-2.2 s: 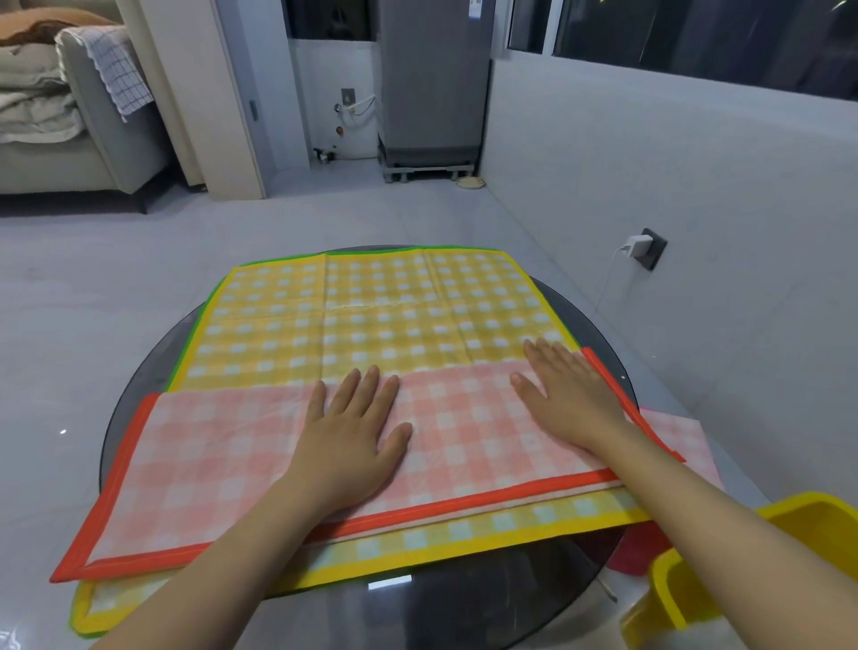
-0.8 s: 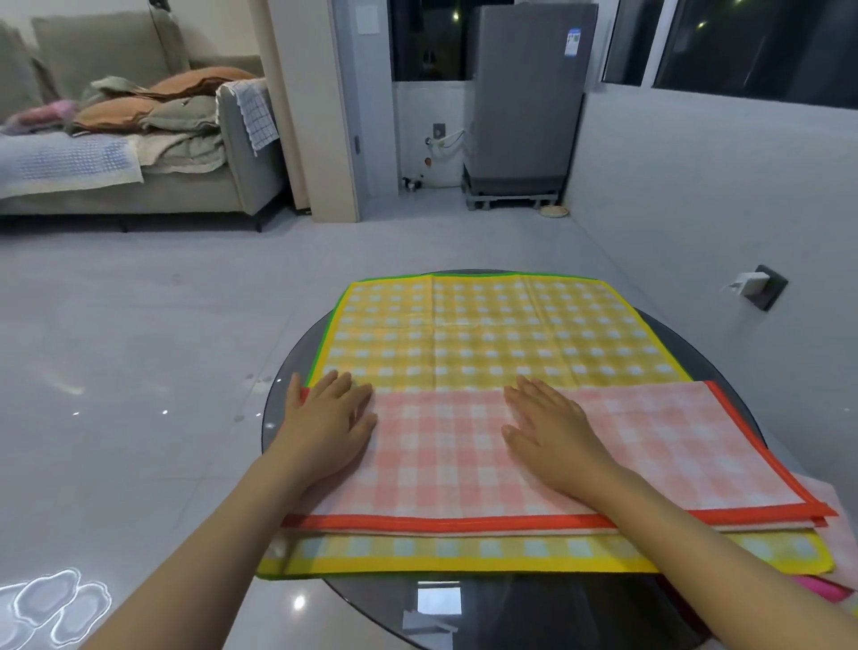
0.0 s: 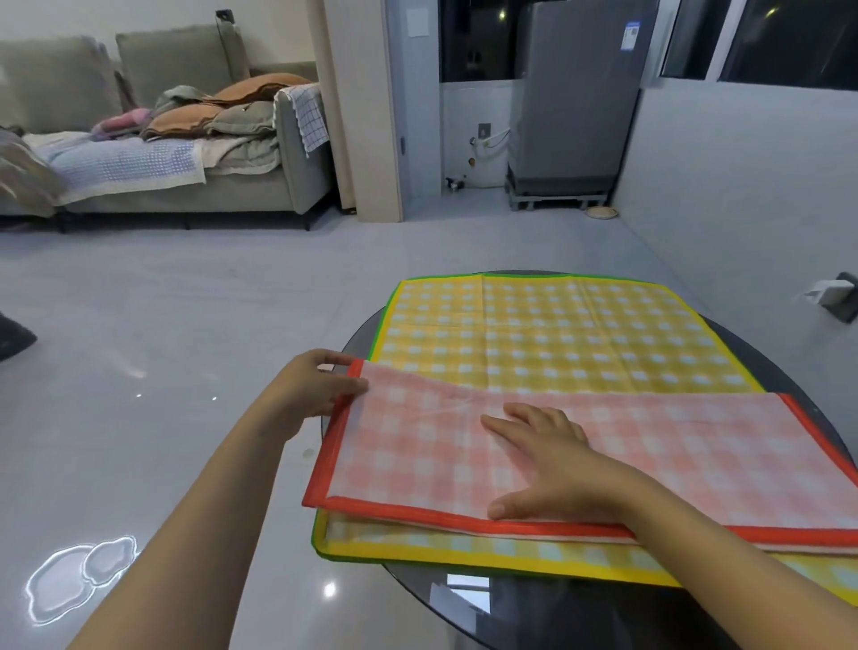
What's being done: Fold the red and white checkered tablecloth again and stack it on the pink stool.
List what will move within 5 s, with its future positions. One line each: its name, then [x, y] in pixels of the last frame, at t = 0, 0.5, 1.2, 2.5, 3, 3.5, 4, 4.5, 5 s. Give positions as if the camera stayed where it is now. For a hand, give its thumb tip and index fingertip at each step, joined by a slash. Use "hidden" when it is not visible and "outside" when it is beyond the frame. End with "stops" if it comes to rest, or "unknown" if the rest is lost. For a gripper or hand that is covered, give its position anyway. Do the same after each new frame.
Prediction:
red and white checkered tablecloth: [576, 456] [631, 459] [681, 458] [647, 451] [646, 447] [648, 445] [637, 446] [640, 439] [656, 441]
left hand: [371, 386]/[362, 367] [443, 302]/[449, 313] [630, 400]/[607, 378] [625, 462]/[590, 440] [622, 464]/[606, 405] [621, 428]/[603, 414] [580, 379]/[557, 364] [573, 374]/[571, 382] [558, 355]/[576, 385]
right hand: [485, 510]/[479, 406] [522, 441]/[520, 390] [657, 451]/[650, 435] [681, 414]/[657, 399] [664, 470]/[667, 411] [674, 442]/[685, 397] [703, 407]/[716, 426] [717, 400]/[718, 406] [738, 395]/[720, 415]

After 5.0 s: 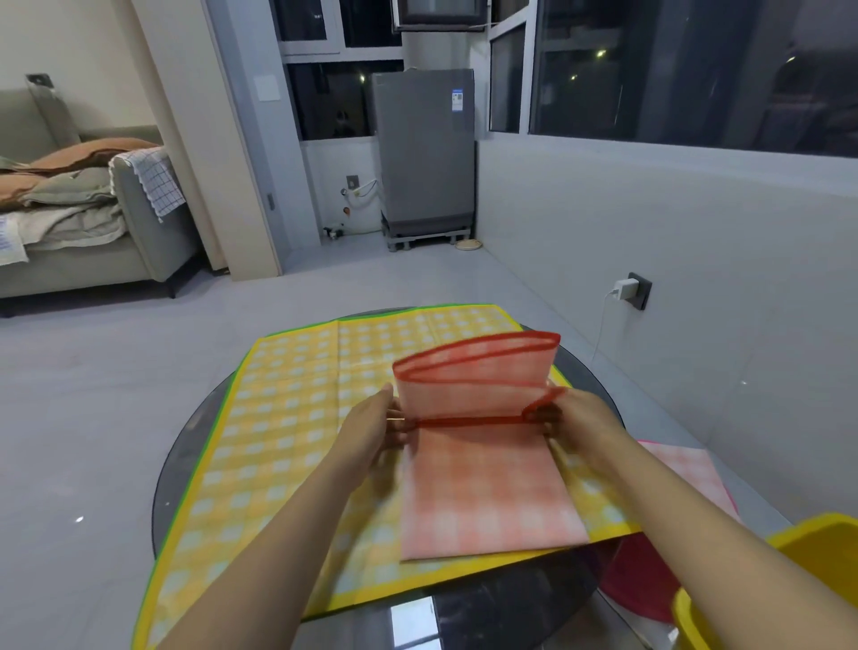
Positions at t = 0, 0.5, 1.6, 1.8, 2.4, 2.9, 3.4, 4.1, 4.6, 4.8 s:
red and white checkered tablecloth: [480, 442] [488, 480] [485, 492] [494, 515] [736, 362] [779, 404] [690, 450] [675, 470] [677, 475] [689, 486]
left hand: [391, 384]/[411, 409] [431, 433]/[432, 421] [434, 448]/[422, 418] [437, 445]/[436, 439] [651, 297]/[650, 310] [707, 402]/[697, 391] [641, 470]/[625, 452] [636, 497]/[624, 481] [634, 500]/[621, 484] [654, 483]/[639, 469]
right hand: [534, 388]/[524, 407] [529, 427]/[509, 403] [523, 437]/[528, 419] [540, 445]/[552, 455] [807, 321]/[804, 325] [829, 427]/[814, 408] [726, 492]/[722, 463] [721, 524]/[711, 497] [719, 527]/[714, 503] [730, 504]/[726, 478]

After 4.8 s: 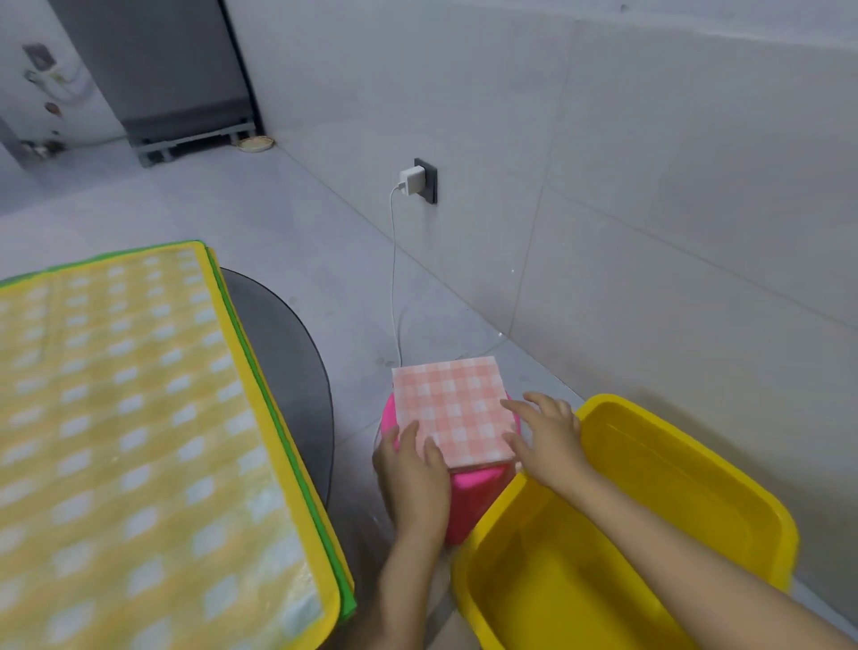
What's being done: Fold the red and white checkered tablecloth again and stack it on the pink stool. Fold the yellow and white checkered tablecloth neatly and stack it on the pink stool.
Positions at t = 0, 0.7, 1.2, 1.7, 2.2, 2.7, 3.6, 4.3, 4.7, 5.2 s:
yellow and white checkered tablecloth: [134, 449] [134, 449] [134, 449] [129, 437] [101, 458] [117, 487] [11, 507] outside stops
left hand: [424, 436]/[413, 419] [2, 639]/[58, 532] outside outside outside outside outside outside outside outside
right hand: [503, 430]/[502, 398] [99, 532]/[60, 435] outside outside outside outside outside [94, 509]/[127, 423] outside outside

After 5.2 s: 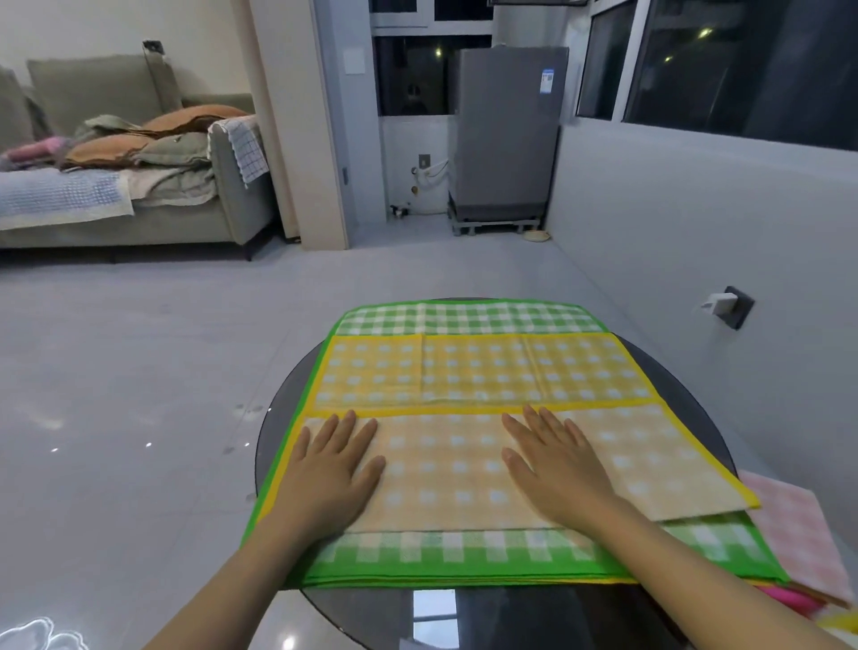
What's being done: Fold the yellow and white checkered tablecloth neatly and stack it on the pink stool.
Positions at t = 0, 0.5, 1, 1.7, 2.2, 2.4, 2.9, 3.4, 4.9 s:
yellow and white checkered tablecloth: [480, 422] [480, 422] [478, 417] [507, 412] [518, 468] [509, 473] stops
left hand: [384, 458]/[376, 409] [438, 345]/[437, 340] [447, 333]/[440, 333] [446, 329]/[441, 332] [457, 507]/[457, 506] [458, 533]/[458, 532] [501, 472]/[496, 437] [500, 449]/[486, 403] [379, 443]/[366, 404]
right hand: [506, 446]/[504, 408] [524, 342]/[521, 335] [513, 331]/[519, 334] [559, 317]/[570, 319] [590, 487]/[606, 486] [585, 511]/[601, 507] [561, 487]/[558, 463] [503, 436]/[493, 405] [495, 443]/[491, 403]

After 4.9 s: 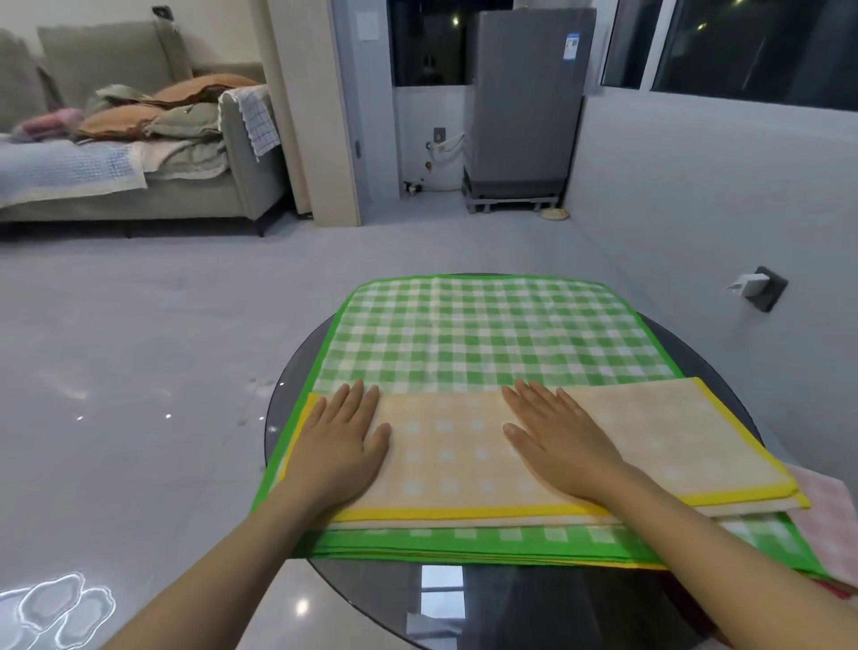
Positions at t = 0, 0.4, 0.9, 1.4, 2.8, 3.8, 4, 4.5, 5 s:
yellow and white checkered tablecloth: [503, 452] [503, 452] [512, 447] [558, 446] [587, 455] [554, 437] stops
left hand: [387, 418]/[374, 379] [355, 397]/[359, 380] [341, 399]/[330, 370] [363, 328]/[365, 332] [534, 411]/[526, 402] [535, 451]/[527, 400] [537, 453]/[527, 401] [527, 405]/[524, 415] [491, 379]/[482, 373]
right hand: [508, 421]/[505, 381] [477, 428]/[465, 387] [425, 494]/[419, 409] [430, 503]/[435, 410] [590, 457]/[586, 403] [570, 457]/[578, 405] [583, 454]/[600, 405] [588, 417]/[590, 402] [612, 393]/[621, 395]

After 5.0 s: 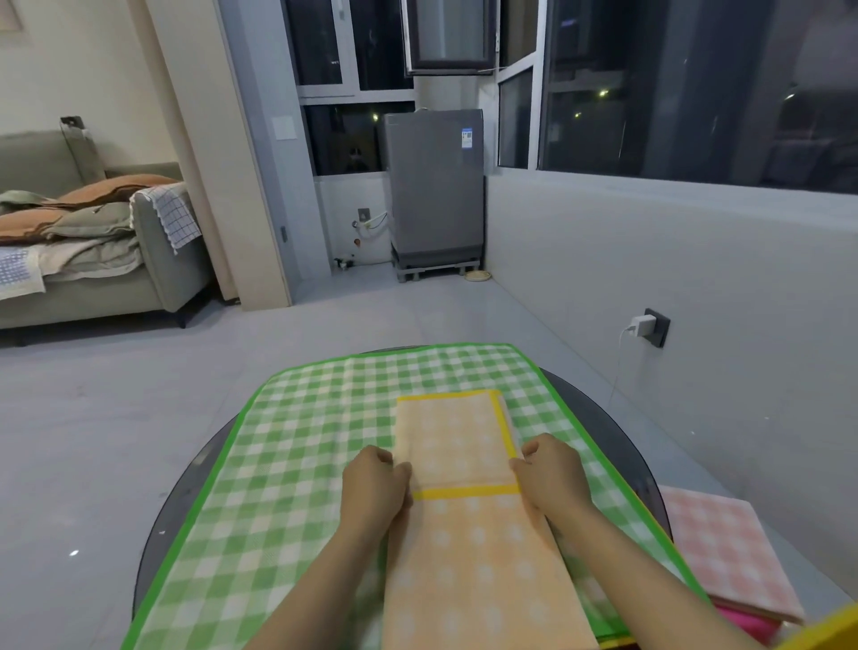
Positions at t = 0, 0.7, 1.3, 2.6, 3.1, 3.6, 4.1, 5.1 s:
yellow and white checkered tablecloth: [466, 512] [463, 496] [477, 560] [477, 563] [481, 559] [620, 496] outside [711, 536]
left hand: [401, 463]/[392, 458] [379, 445]/[400, 466] [407, 487]/[410, 480] [420, 496]/[409, 470] [420, 493]/[406, 482] [549, 404]/[543, 403] [804, 441]/[807, 463] [668, 555]/[650, 531]
right hand: [519, 457]/[530, 457] [532, 434]/[520, 462] [512, 480]/[508, 481] [508, 483]/[508, 465] [523, 480]/[530, 476] [715, 414]/[697, 422] outside [776, 579]/[769, 554]

